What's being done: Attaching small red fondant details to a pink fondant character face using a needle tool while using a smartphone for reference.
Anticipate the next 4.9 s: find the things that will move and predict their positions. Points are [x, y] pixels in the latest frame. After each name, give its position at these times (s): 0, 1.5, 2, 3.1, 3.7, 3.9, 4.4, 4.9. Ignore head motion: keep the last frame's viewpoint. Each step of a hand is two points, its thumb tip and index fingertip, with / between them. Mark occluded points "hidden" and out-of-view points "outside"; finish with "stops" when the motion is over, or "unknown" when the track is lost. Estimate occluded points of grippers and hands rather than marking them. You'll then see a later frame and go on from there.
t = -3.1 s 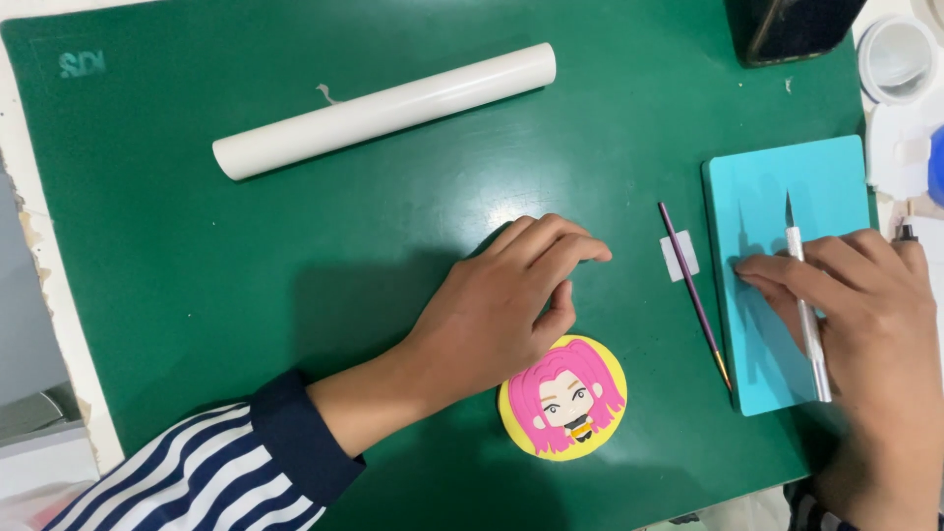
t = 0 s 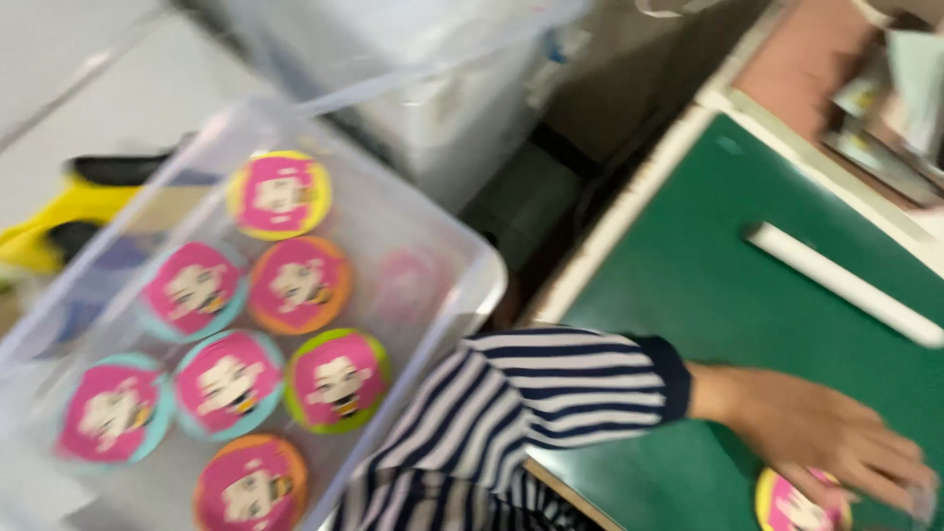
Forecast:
yellow-rimmed fondant character topper: [802, 501] outside outside stops
left hand: [790, 454]/[801, 429] outside outside outside outside outside outside outside

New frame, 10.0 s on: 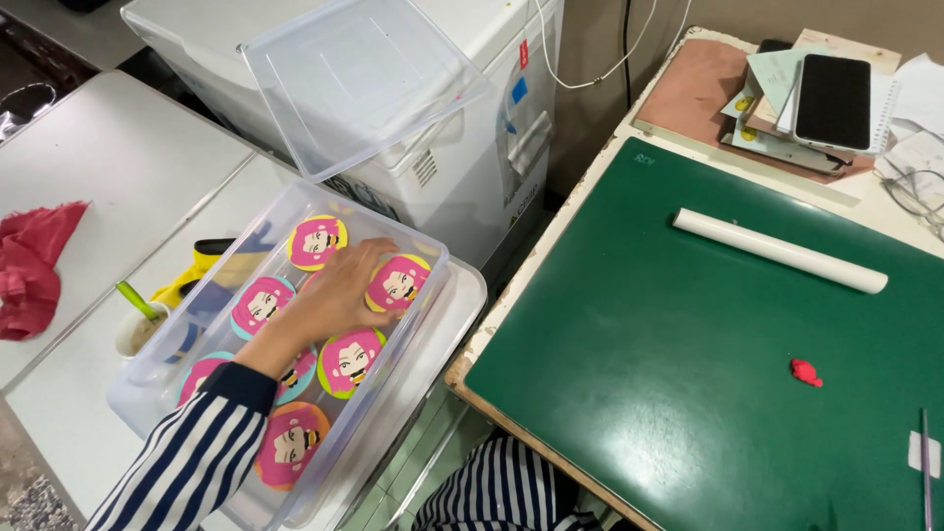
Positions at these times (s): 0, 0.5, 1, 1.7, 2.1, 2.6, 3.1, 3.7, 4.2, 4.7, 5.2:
green-rimmed fondant character topper: [352, 361] [350, 363] [348, 304] [790, 502] [792, 496] [793, 492] [791, 492] [779, 493] [779, 493] [782, 495] [787, 496]
purple paintbrush: [926, 469] [926, 469] [926, 469] outside outside outside outside [883, 475] stops
left hand: [395, 319]/[395, 254] [337, 409]/[358, 329] [331, 342]/[367, 276] [734, 519]/[848, 489] [745, 524]/[843, 482] [752, 521]/[845, 479] [742, 519]/[847, 482] [728, 521]/[825, 487] [732, 522]/[826, 489] stops

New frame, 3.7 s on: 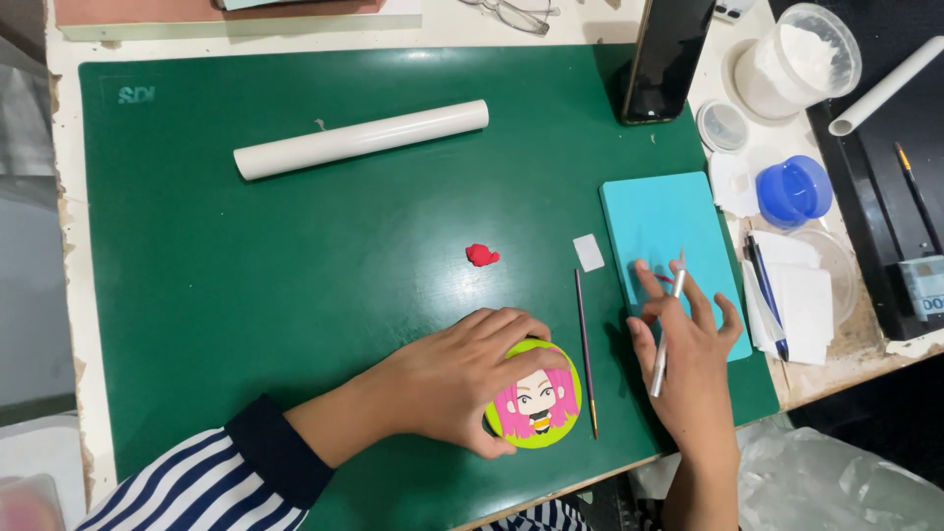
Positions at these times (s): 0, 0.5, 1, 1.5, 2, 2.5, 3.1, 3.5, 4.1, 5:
silver craft knife: [668, 327] [693, 316] [689, 326] [669, 345] [665, 343] [666, 344] [658, 364] [664, 399] [595, 483] [609, 477]
left hand: [514, 456]/[557, 363] [518, 454]/[558, 364] [521, 450]/[557, 361] [522, 447]/[560, 359] [526, 445]/[559, 355] [543, 404]/[552, 349] [538, 381]/[543, 352] [530, 367]/[527, 358] [522, 410]/[505, 392] [524, 415]/[518, 405]
right hand: [639, 318]/[640, 324] [664, 308]/[662, 317] [674, 310]/[674, 290] [654, 312]/[665, 310] [648, 312]/[661, 309] [650, 313]/[663, 313] [647, 332]/[655, 335] [644, 358]/[650, 364] [569, 458]/[578, 456] [581, 448]/[584, 448]

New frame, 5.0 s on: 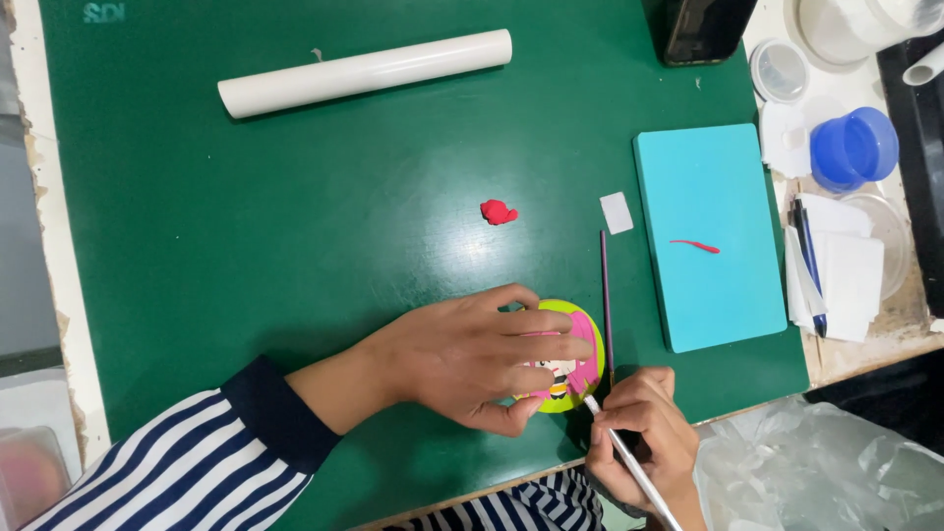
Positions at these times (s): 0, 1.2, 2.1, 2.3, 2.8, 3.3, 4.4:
silver craft knife: [625, 456] [650, 446] [649, 444] [663, 449] [666, 446] [673, 447] [629, 443]
left hand: [538, 390]/[531, 378] [535, 386]/[538, 374] [535, 386]/[548, 372] [537, 386]/[548, 369] [535, 386]/[550, 367] [539, 386]/[562, 364] [537, 384]/[530, 371]
right hand: [596, 425]/[598, 423] [605, 413]/[594, 395] [601, 407]/[593, 394] [612, 411]/[603, 396] [619, 408]/[611, 396] [625, 409]/[615, 396] [615, 418]/[580, 390]

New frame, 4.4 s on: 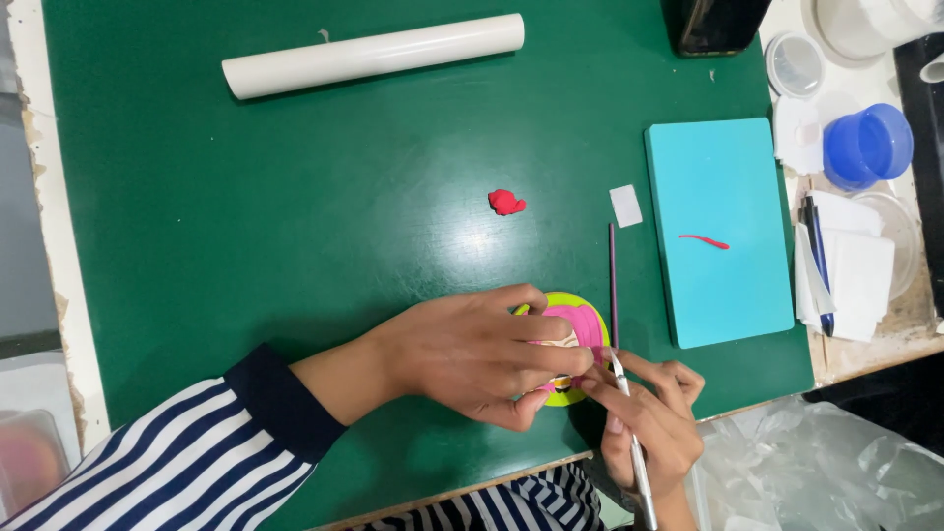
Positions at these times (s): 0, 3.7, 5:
silver craft knife: [634, 440] [656, 300] outside
orange-rimmed fondant character topper: hidden outside [544, 346]
purple paintbrush: [614, 292] [614, 292] outside
left hand: [543, 378]/[535, 364] outside [511, 395]/[578, 290]
right hand: [621, 413]/[584, 385] [650, 308]/[667, 300] outside

